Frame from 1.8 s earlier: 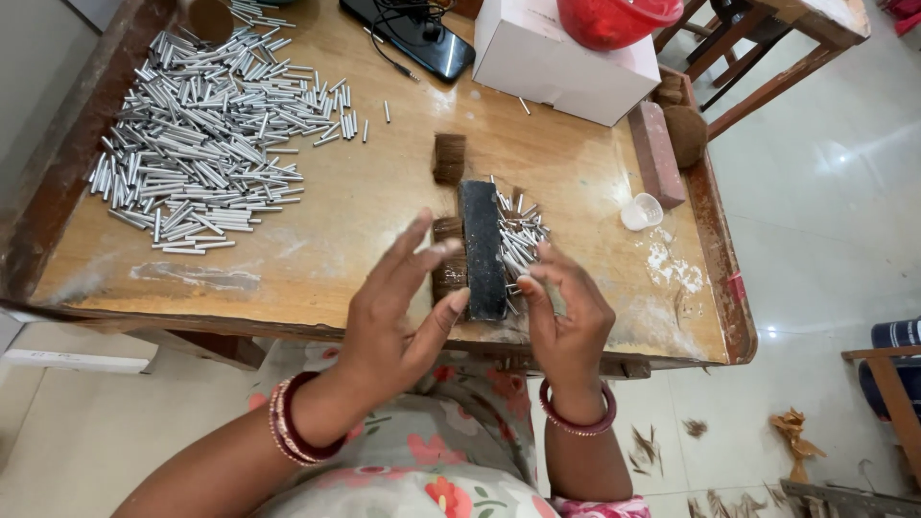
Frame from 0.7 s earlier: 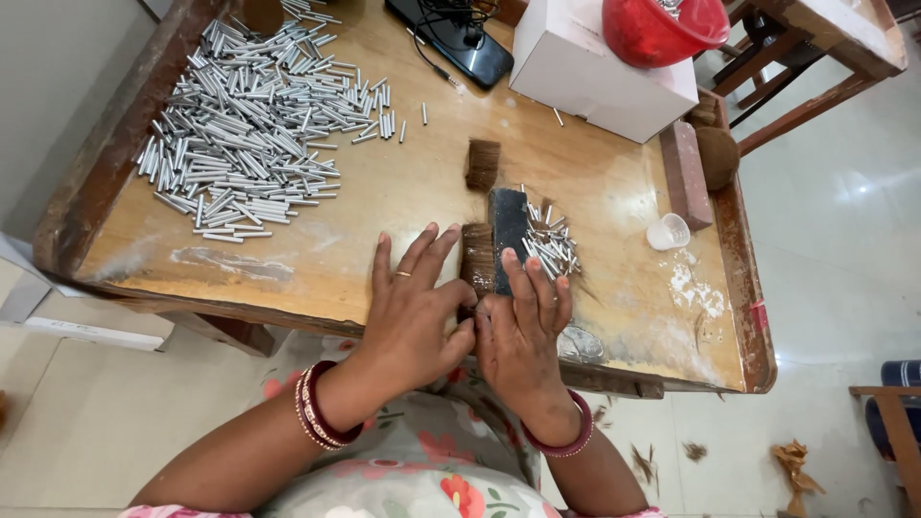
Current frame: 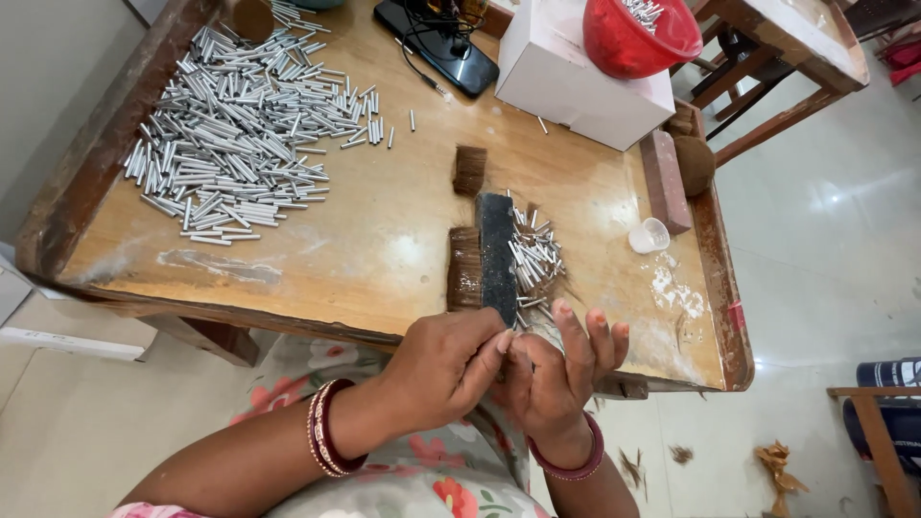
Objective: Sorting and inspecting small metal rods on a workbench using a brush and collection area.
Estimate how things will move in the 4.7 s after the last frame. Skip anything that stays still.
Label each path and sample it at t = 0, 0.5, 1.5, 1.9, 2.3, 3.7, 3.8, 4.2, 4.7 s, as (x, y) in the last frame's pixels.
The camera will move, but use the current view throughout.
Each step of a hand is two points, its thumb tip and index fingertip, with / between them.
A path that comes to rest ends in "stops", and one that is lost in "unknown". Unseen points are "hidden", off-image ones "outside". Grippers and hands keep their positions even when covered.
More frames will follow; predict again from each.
small silver metal tube: hidden hidden hidden (524, 281) (534, 336) (501, 321) (501, 319) (484, 314) (492, 324)
tuft of brown bristles: (511, 342) (476, 322) (562, 349) (563, 348) (561, 354) (534, 344) (529, 339) (521, 336) (518, 347)
left hand: (508, 340)/(493, 345) (456, 315)/(452, 330) (346, 133)/(348, 129) (500, 282)/(510, 273) (515, 321)/(519, 322) (508, 340)/(510, 340) (513, 340)/(509, 340) (500, 332)/(490, 326) (501, 344)/(502, 346)
right hand: (521, 345)/(528, 344) (539, 347)/(540, 340) (552, 344)/(554, 337) (549, 347)/(548, 339) (557, 355)/(555, 344) (510, 372)/(550, 328) (519, 363)/(545, 334) (552, 344)/(566, 344) (514, 356)/(531, 344)

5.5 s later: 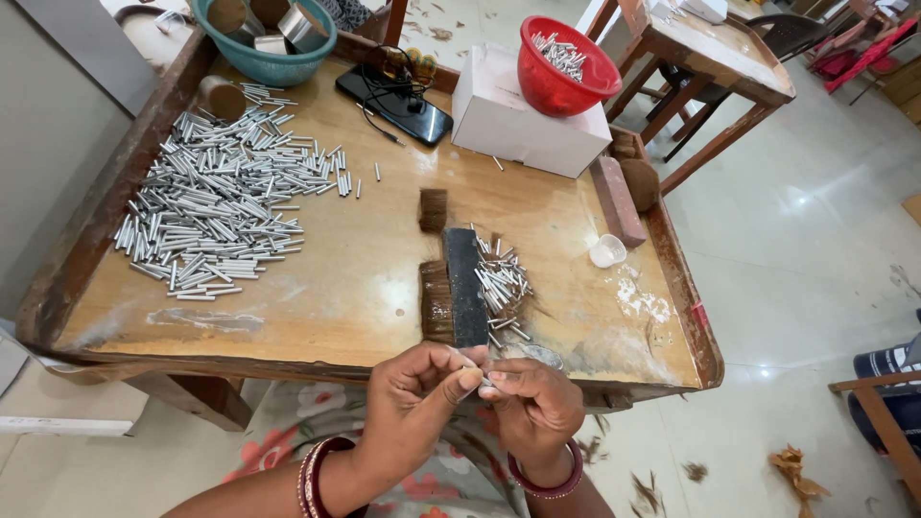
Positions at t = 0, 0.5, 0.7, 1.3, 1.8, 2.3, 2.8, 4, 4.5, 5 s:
tuft of brown bristles: (485, 378) (480, 376) (478, 357) hidden hidden hidden hidden hidden hidden hidden
tuft of brown bristles: hidden hidden hidden hidden hidden hidden (482, 372) (518, 366) (522, 356) (521, 365)
left hand: (469, 375)/(471, 377) (468, 374)/(474, 381) (464, 360)/(470, 354) (457, 345)/(431, 278) (407, 344)/(399, 299) (428, 357)/(422, 349) (465, 361)/(455, 368) (356, 256)/(360, 247) (342, 215)/(350, 204) (474, 339)/(479, 343)
right hand: (484, 386)/(501, 380) (478, 375)/(495, 380) (483, 357)/(488, 359) (470, 347)/(475, 333) (436, 347)/(441, 343) (445, 344)/(448, 341) (477, 366)/(484, 360) (506, 362)/(507, 356) (507, 350)/(509, 346) (515, 367)/(513, 360)

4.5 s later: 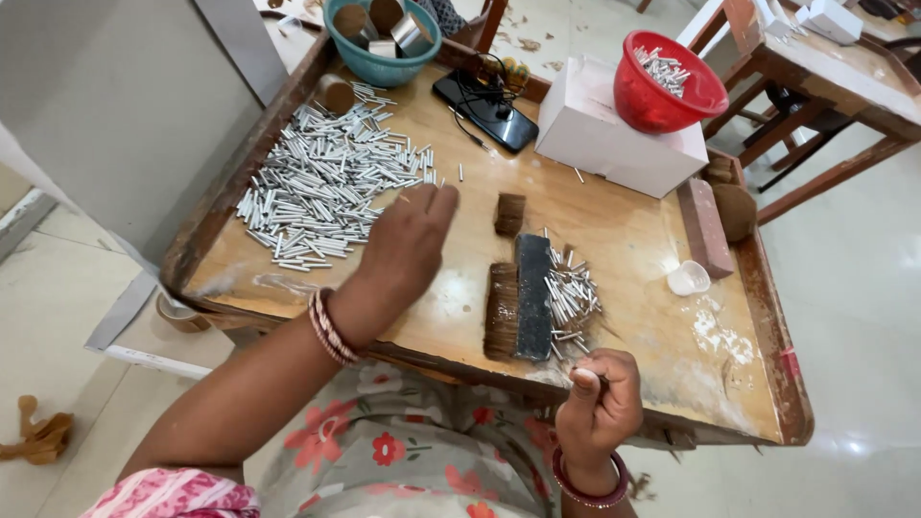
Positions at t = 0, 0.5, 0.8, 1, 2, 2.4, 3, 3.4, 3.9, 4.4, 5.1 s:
small silver metal tube: hidden (568, 368) (570, 376) (559, 361) hidden hidden (594, 425) hidden hidden hidden hidden
tuft of brown bristles: (599, 378) (597, 387) (595, 397) (570, 382) hidden hidden (611, 447) hidden hidden hidden hidden
left hand: (442, 216)/(450, 207) (552, 352)/(556, 357) (553, 358)/(556, 364) (555, 371)/(560, 368) (680, 492)/(689, 495) unknown
right hand: (584, 369)/(586, 367) (591, 387)/(589, 381) (582, 388)/(591, 383) (568, 384)/(584, 379) unknown

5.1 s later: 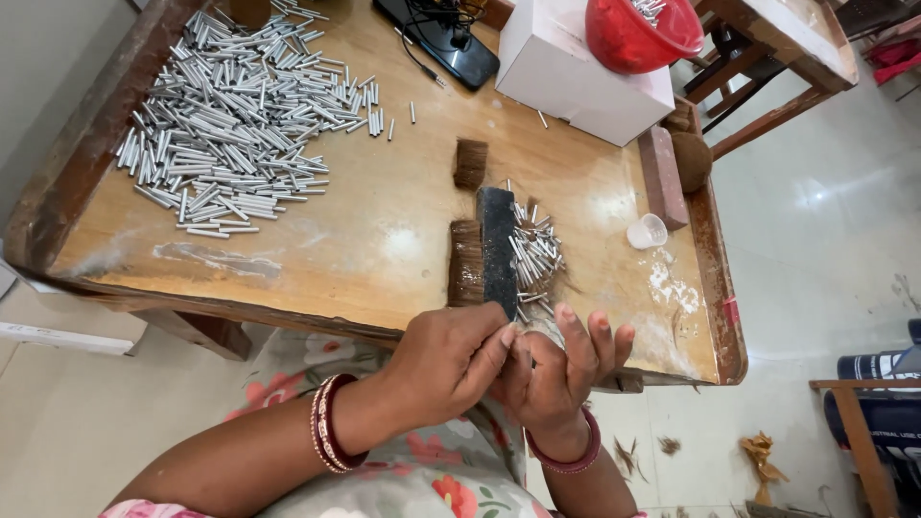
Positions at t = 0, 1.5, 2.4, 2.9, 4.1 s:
small silver metal tube: hidden hidden (539, 329) (519, 312) hidden
tuft of brown bristles: (520, 342) (576, 349) (567, 346) (541, 334) hidden
left hand: (509, 339)/(496, 342) (306, 146)/(309, 147) (523, 315)/(525, 317) (522, 337)/(525, 330) (491, 314)/(488, 236)
right hand: (521, 347)/(528, 341) (562, 342)/(564, 334) (563, 349)/(561, 337) (531, 365)/(564, 344) (557, 289)/(568, 275)

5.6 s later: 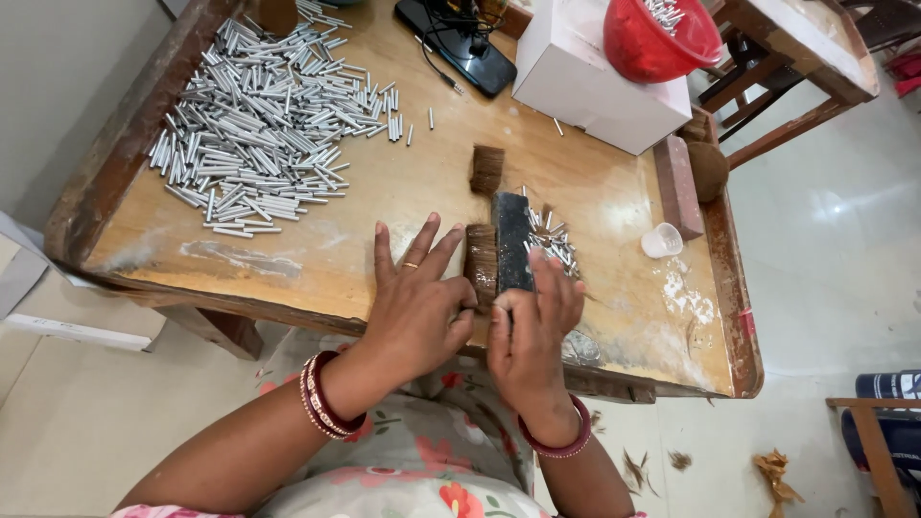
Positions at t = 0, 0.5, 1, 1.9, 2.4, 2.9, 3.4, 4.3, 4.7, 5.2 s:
small silver metal tube: hidden hidden hidden hidden (545, 313) (541, 333) (522, 314) (526, 337) (513, 331) hidden
tuft of brown bristles: hidden (543, 344) (529, 333) (588, 350) (579, 346) (568, 353) (545, 338) (539, 357) (530, 353) hidden
left hand: (463, 316)/(460, 308) (532, 340)/(516, 344) (511, 331)/(498, 343) (325, 159)/(327, 153) (529, 298)/(531, 292) (523, 318)/(525, 323) (524, 339)/(529, 334) (525, 353)/(532, 356) (519, 353)/(518, 346) (492, 331)/(496, 264)
right hand: (498, 311)/(500, 304) (537, 350)/(551, 335) (536, 363)/(542, 336) (576, 342)/(576, 338) (564, 343)/(559, 337) (566, 353)/(564, 343) (531, 364)/(562, 347) (541, 355)/(553, 357) (536, 349)/(544, 356) (518, 323)/(529, 305)

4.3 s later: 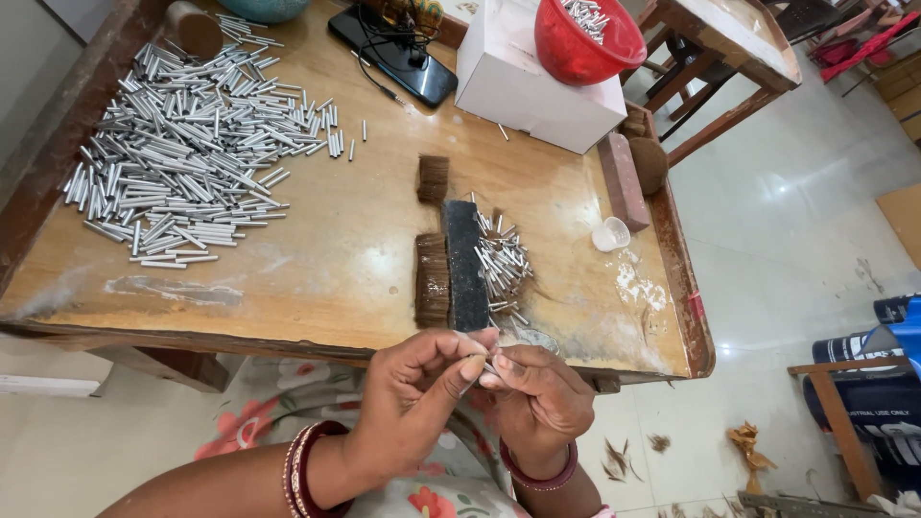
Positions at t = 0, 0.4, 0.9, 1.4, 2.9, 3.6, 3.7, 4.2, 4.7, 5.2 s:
tuft of brown bristles: hidden hidden hidden hidden (438, 324) (511, 361) (531, 355) (536, 350) (527, 352) (505, 361)
left hand: (473, 364)/(481, 366) (468, 364)/(467, 357) (445, 343)/(443, 275) (385, 300)/(365, 253) (427, 323)/(422, 329) (414, 289)/(411, 283) (336, 186)/(341, 184) (317, 154)/(321, 140) (480, 327)/(485, 328) (473, 336)/(480, 338)
right hand: (492, 363)/(504, 364) (488, 357)/(496, 364) (471, 333)/(481, 314) (439, 335)/(442, 327) (517, 344)/(513, 339) (493, 354)/(494, 350) (515, 352)/(515, 347) (520, 340)/(525, 338) (520, 355)/(515, 349) (504, 357)/(519, 351)

